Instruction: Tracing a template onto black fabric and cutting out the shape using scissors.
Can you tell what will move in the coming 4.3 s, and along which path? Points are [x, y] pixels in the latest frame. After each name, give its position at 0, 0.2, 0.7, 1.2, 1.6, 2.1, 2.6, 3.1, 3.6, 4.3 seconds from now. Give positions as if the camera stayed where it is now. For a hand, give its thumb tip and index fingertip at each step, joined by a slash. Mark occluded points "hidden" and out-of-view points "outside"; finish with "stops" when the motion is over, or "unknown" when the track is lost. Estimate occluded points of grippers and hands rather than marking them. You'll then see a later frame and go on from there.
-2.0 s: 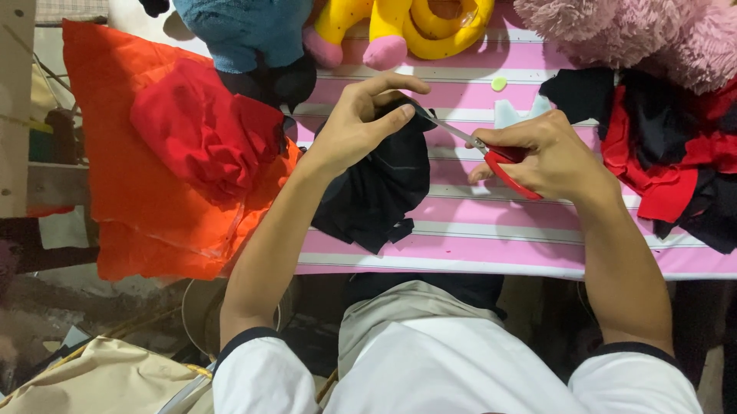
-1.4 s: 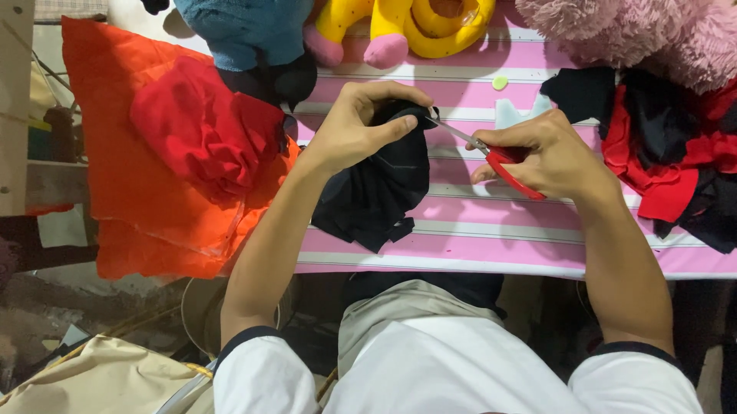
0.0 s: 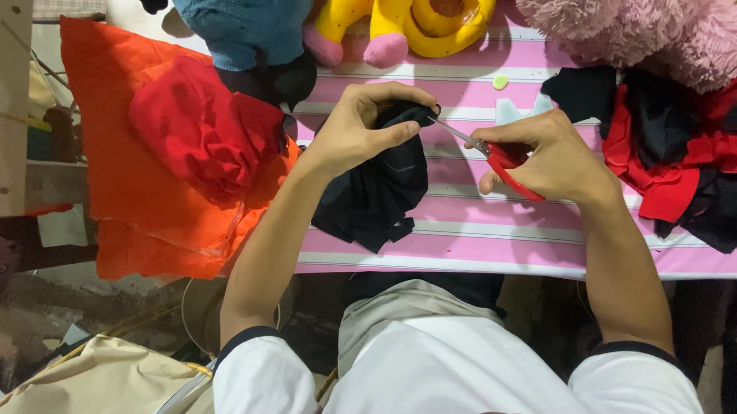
left hand: [423, 128]/[435, 105] [422, 127]/[435, 104] [421, 123]/[436, 97] [426, 123]/[442, 103] [424, 122]/[441, 102] [420, 121]/[438, 100] [420, 118]/[445, 100] [424, 119]/[450, 95] stops

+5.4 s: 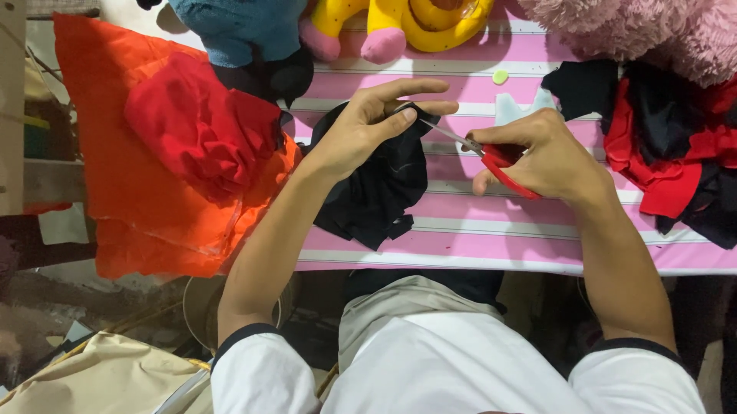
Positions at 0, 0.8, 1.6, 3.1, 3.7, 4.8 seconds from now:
right hand: [470, 198]/[465, 142] [468, 197]/[467, 140] [467, 191]/[465, 141] [461, 180]/[467, 128] stops

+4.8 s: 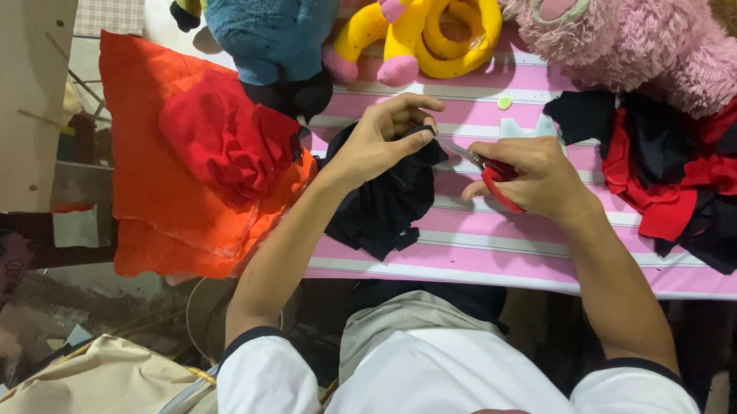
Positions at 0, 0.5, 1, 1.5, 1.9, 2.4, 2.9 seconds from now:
left hand: [430, 133]/[444, 102] [430, 130]/[441, 100] [429, 125]/[436, 95] [423, 119]/[426, 95] stops
right hand: [462, 196]/[468, 155] [461, 197]/[467, 156] [459, 193]/[468, 156] [462, 190]/[471, 154] [468, 182]/[469, 156] [464, 192]/[467, 156] [465, 188]/[464, 156]

